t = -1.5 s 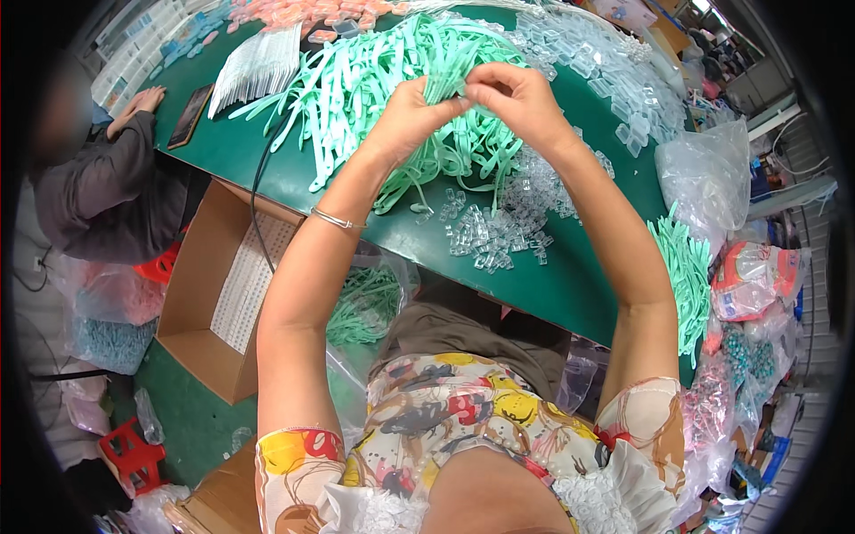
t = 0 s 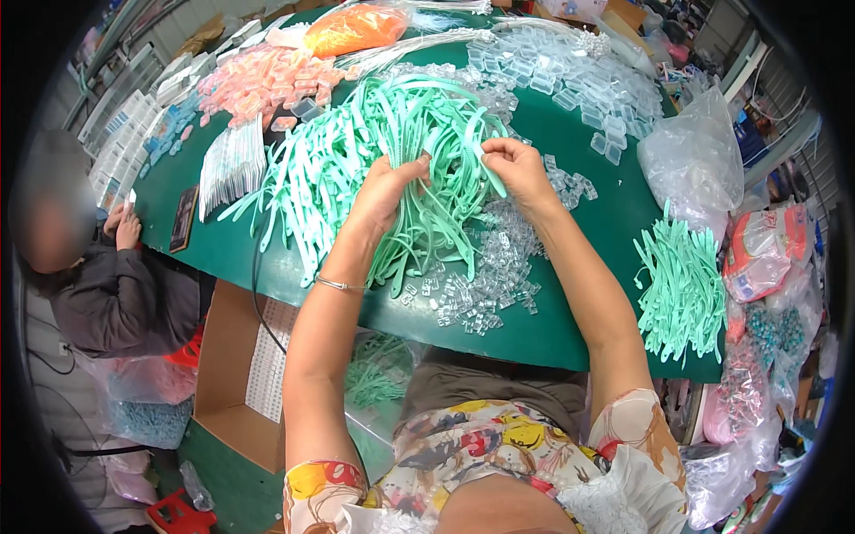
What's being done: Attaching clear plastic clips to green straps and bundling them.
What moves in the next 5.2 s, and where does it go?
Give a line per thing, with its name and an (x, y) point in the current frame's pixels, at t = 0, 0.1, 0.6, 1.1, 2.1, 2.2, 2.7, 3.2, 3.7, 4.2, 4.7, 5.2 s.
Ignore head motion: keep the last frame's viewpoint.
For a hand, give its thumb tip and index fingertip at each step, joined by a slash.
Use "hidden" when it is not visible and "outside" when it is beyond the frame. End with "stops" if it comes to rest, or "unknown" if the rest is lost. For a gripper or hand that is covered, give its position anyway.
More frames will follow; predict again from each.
bundle of green straps: (412, 187) (415, 189) (419, 197) (382, 195) (397, 219) (397, 218) (416, 213) (403, 208) (401, 223) (420, 204) (409, 200) (402, 181)
green strap: (477, 147) (480, 150) (458, 154) (495, 97) hidden hidden hidden hidden hidden hidden hidden hidden
left hand: (429, 160)/(431, 156) (437, 169)/(434, 160) (440, 176)/(440, 160) (356, 153)/(363, 151) (404, 186)/(408, 169) (410, 189)/(412, 177) (440, 193)/(443, 187) (415, 172)/(406, 154) (410, 189)/(412, 179) (446, 182)/(444, 162) (429, 166)/(428, 154) (412, 144)/(420, 132)
right hand: (479, 159)/(480, 150) (483, 158)/(480, 144) (471, 171)/(454, 159) (510, 103)/(493, 98) (485, 160)/(479, 152) (482, 162)/(477, 154) (482, 134)/(493, 122) (448, 169)/(441, 158) (482, 197)/(452, 179) (487, 151)/(473, 138) (478, 182)/(471, 166) (476, 105)/(473, 102)

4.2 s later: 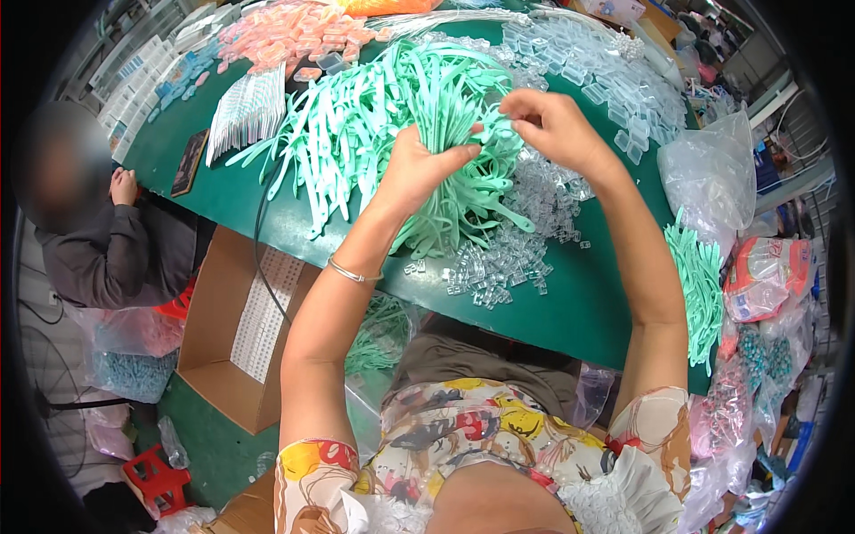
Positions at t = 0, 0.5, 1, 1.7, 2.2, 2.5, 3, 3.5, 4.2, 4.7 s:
bundle of green straps: (446, 167) (435, 161) (432, 140) (408, 68) (319, 97) (335, 164) (385, 166) (367, 168) (344, 160) (383, 169)
green strap: hidden hidden hidden (490, 128) (505, 114) (487, 120) (427, 107) (421, 70) hidden hidden
left hand: (476, 149)/(477, 129) (462, 129)/(461, 119) (449, 104)/(457, 95) outside/(397, 1) (272, 17)/(287, 23) (316, 91)/(322, 94) (409, 118)/(409, 100) (361, 109)/(377, 110) (338, 110)/(348, 93) (386, 115)/(394, 108)
right hand: (519, 126)/(507, 111) (502, 156)/(497, 139) (518, 78)/(514, 75) (491, 145)/(485, 132) (496, 132)/(497, 127) (487, 130)/(486, 121) (425, 119)/(427, 124) (428, 71)/(413, 76) (462, 103)/(462, 107) (419, 148)/(401, 133)

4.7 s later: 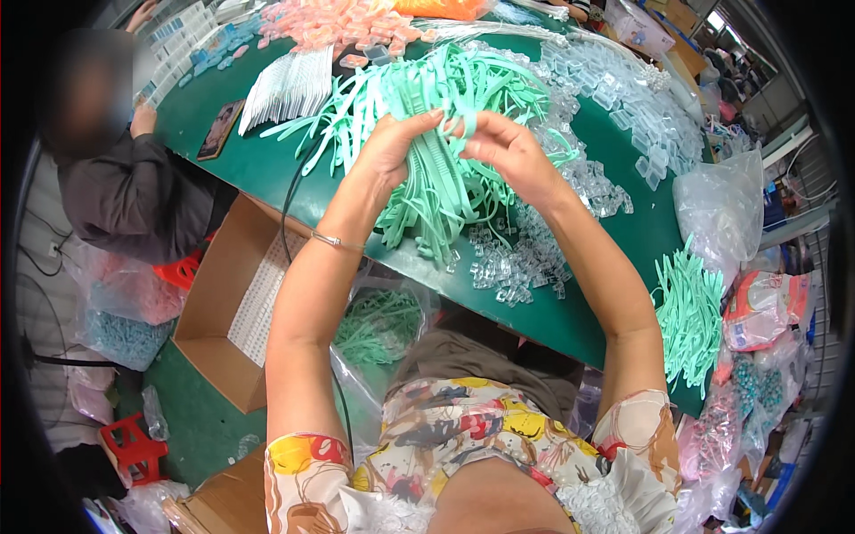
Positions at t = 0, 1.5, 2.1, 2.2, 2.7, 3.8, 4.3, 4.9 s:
bundle of green straps: (427, 160) (399, 140) (394, 144) (397, 144) (399, 145) (397, 125) (423, 109) (473, 70)
small bunch of green straps: hidden hidden hidden hidden hidden (504, 55) (513, 39) (518, 31)
left hand: (439, 109)/(445, 104) (414, 100)/(413, 97) (406, 102)/(404, 97) (410, 103)/(408, 98) (416, 105)/(415, 101) (415, 79)/(413, 81) (453, 65)/(449, 66) (508, 27)/(507, 12)
right hand: (469, 145)/(453, 128) (477, 100)/(466, 97) (498, 96)/(498, 86) (505, 78)/(505, 71) (477, 110)/(452, 95) (495, 61)/(491, 55) (530, 24)/(527, 22) (519, 9)/(507, 5)

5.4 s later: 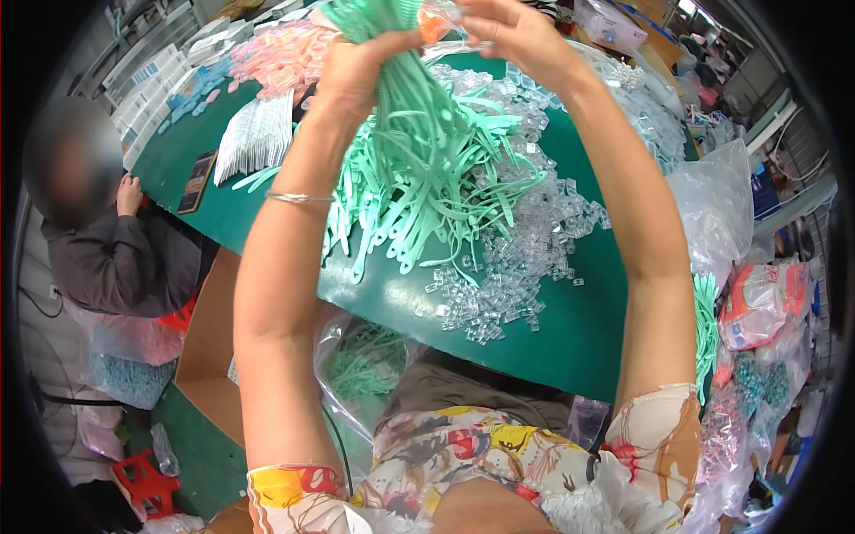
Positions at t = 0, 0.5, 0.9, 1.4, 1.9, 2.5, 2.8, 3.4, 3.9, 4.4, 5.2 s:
bundle of green straps: (406, 87) (398, 124) (442, 131) (432, 130) (432, 132) (446, 134) (442, 132) (440, 133) (440, 132) (432, 121) (397, 115)
left hand: (416, 34)/(415, 32) (424, 88)/(424, 78) (467, 105)/(471, 89) (454, 98)/(455, 81) (454, 99)/(458, 84) (471, 111)/(473, 90) (463, 105)/(466, 89) (466, 105)/(468, 88) (471, 104)/(470, 86) (453, 94)/(455, 80) (406, 82)/(403, 68)
right hand: (466, 33)/(454, 23) (500, 100)/(497, 98) (479, 90)/(470, 91) (498, 148)/(496, 128) (498, 121)/(488, 116) (472, 91)/(485, 101) (479, 97)/(486, 107) (494, 143)/(496, 141) (472, 94)/(469, 93) (448, 74)/(452, 87) (465, 113)/(459, 105)

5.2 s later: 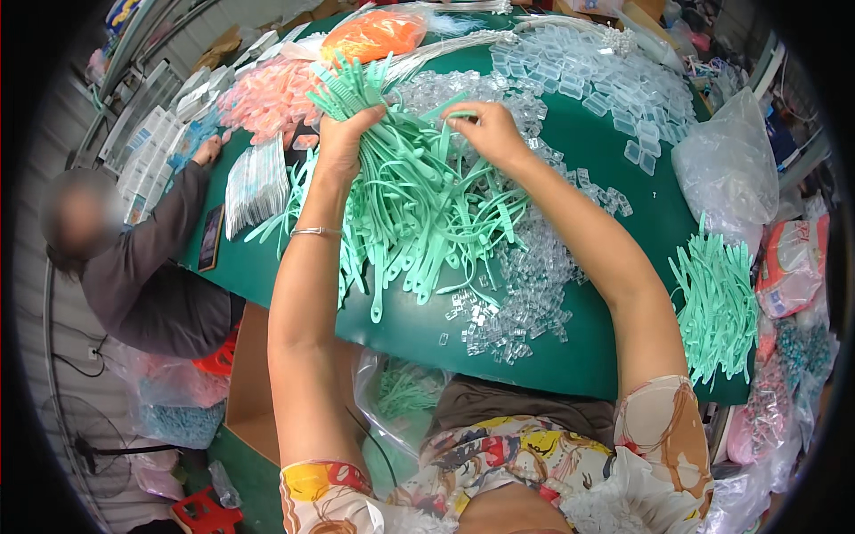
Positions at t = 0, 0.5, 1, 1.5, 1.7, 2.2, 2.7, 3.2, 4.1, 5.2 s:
bundle of green straps: (381, 144) (395, 155) (382, 131) (351, 118) (327, 104) (281, 49) (313, 39) (245, 10) (333, 58) (450, 94)
left hand: (380, 109)/(374, 94) (409, 118)/(403, 95) (382, 89)/(383, 72) (336, 60)/(341, 47) (309, 44)/(310, 32) outside outside unknown
right hand: (452, 123)/(445, 116) (402, 102)/(401, 95) (431, 186)/(422, 161) (380, 166)/(372, 138) (393, 178)/(390, 165) (401, 176)/(398, 166) (370, 125)/(383, 85) (387, 179)/(384, 158) (476, 117)/(469, 112) outside

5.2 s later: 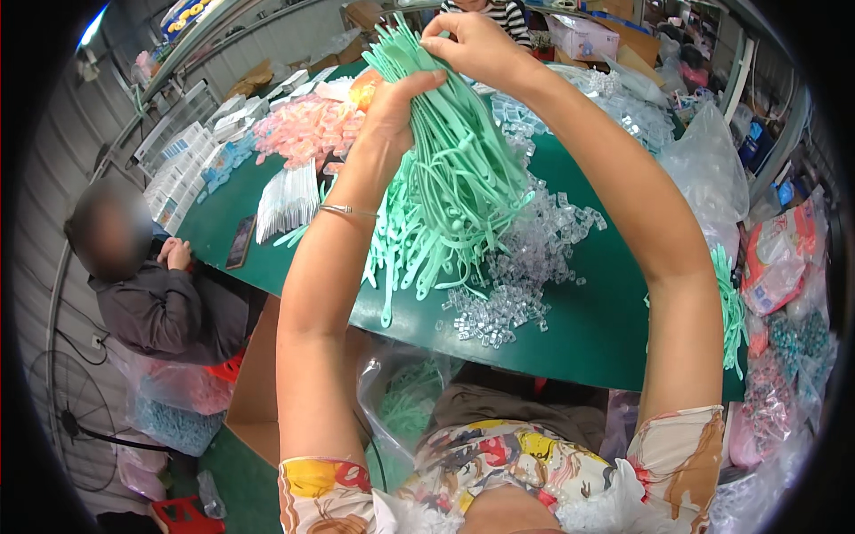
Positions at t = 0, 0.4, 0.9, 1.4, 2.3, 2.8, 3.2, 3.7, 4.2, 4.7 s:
bundle of green straps: (444, 127) (458, 111) (486, 95) (506, 98) (587, 185) (613, 276) (610, 290) (601, 289) (600, 306) (604, 298)
green strap: hidden hidden (532, 162) (567, 222) (693, 167) (625, 239) (626, 245) hidden hidden hidden
left hand: (438, 74)/(443, 62) (460, 57)/(460, 48) (457, 21)/(463, 25) (469, 27)/(472, 25) (586, 128)/(588, 117) (621, 233)/(624, 203) (619, 248)/(617, 215) (611, 262)/(613, 222) (607, 279)/(609, 237) (614, 271)/(614, 237)
right hand: (421, 42)/(425, 45) (453, 37)/(456, 24) (531, 205)/(525, 190) (589, 248)/(577, 240) (701, 209)/(686, 190) (650, 276)/(645, 253) (651, 283)/(641, 277) (651, 236)/(638, 228) (651, 297)/(651, 289) (690, 303)/(688, 291)

